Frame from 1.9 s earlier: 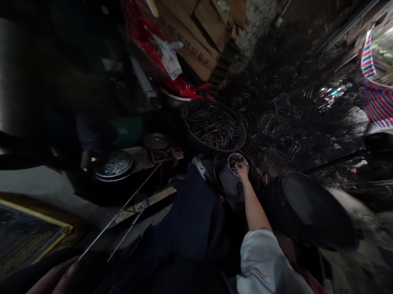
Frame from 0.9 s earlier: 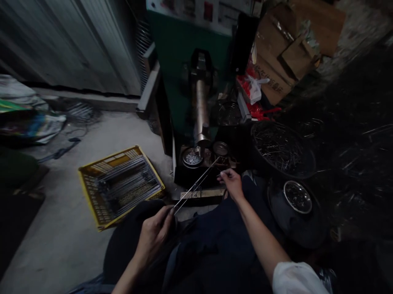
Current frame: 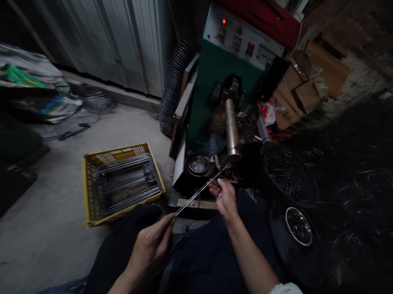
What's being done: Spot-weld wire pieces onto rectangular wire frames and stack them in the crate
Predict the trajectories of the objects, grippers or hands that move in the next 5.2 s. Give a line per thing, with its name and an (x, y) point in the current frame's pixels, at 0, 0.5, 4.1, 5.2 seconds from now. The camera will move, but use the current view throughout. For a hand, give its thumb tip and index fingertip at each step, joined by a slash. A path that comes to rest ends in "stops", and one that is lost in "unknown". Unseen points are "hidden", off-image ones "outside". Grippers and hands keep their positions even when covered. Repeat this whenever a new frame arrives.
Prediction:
rectangular wire frame: (200, 191) (199, 188) hidden (214, 191)
right hand: (218, 179)/(220, 181) (219, 176)/(221, 176) (266, 201)/(265, 198) (271, 223)/(266, 217)

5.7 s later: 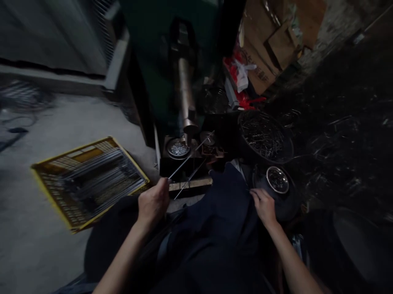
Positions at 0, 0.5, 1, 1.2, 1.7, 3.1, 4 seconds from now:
rectangular wire frame: (187, 168) (187, 158) (180, 156) (182, 154) (181, 151) (187, 149) (179, 165)
left hand: (167, 185)/(166, 189) (168, 182)/(169, 185) (169, 173)/(172, 175) (171, 170)/(173, 172) (171, 166)/(174, 169) (181, 158)/(182, 161) (149, 187)/(155, 186)
right hand: (251, 191)/(249, 190) (182, 165)/(183, 170) (181, 156)/(184, 160) (183, 153)/(186, 157) (184, 149)/(187, 153) (191, 145)/(193, 150) (180, 206)/(187, 208)

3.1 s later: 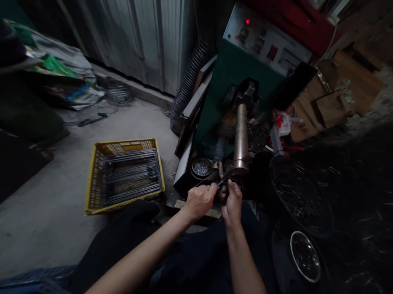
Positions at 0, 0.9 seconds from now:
rectangular wire frame: (222, 181) (209, 194)
left hand: (213, 189)/(213, 192) (176, 207)/(180, 208)
right hand: (229, 180)/(227, 185) (194, 243)/(198, 248)

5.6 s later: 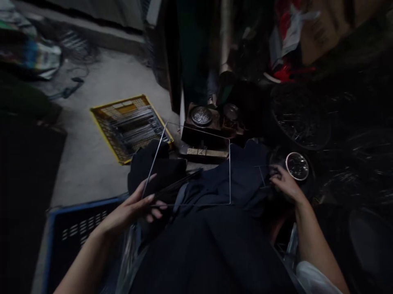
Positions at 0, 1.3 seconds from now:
rectangular wire frame: (192, 169) (220, 161)
small U-shaped wire bracket: (263, 176) (236, 150)
left hand: (158, 192)/(155, 175) (192, 195)/(186, 175)
right hand: (271, 177)/(269, 165) (243, 138)/(245, 141)

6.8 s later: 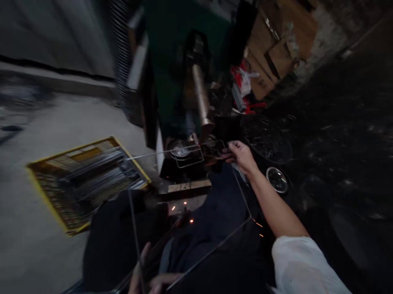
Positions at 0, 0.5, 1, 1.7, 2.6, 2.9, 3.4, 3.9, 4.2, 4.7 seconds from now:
rectangular wire frame: (187, 208) hidden hidden (201, 180) (203, 182) (204, 180) (203, 178) (193, 136) (188, 120) (185, 116)
small U-shaped wire bracket: (189, 158) hidden hidden (194, 145) (195, 140) (196, 140) (194, 140) (188, 106) (179, 89) (178, 85)
straight wire crosspiece: hidden hidden hidden (205, 180) (209, 180) (209, 178) (210, 178) (199, 140) (191, 123) (190, 119)
right hand: (230, 143)/(230, 146) (265, 191)/(267, 192) unknown

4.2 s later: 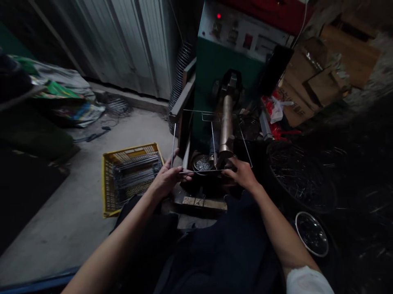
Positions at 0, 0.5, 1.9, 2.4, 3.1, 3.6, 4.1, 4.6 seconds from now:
rectangular wire frame: (212, 143) (210, 139) (195, 240) (205, 220) (217, 195) (195, 193) stops
small U-shaped wire bracket: (209, 117) (209, 113) (208, 186) hidden hidden hidden hidden hidden
straight wire crosspiece: (214, 145) (214, 142) (207, 242) hidden hidden hidden hidden hidden
right hand: (224, 171)/(224, 157) (223, 168)/(225, 154) (254, 277)/(252, 275) (315, 218)/(307, 221) (257, 190)/(256, 193) (215, 177)/(216, 180) (212, 177)/(214, 181) (215, 175)/(218, 178)

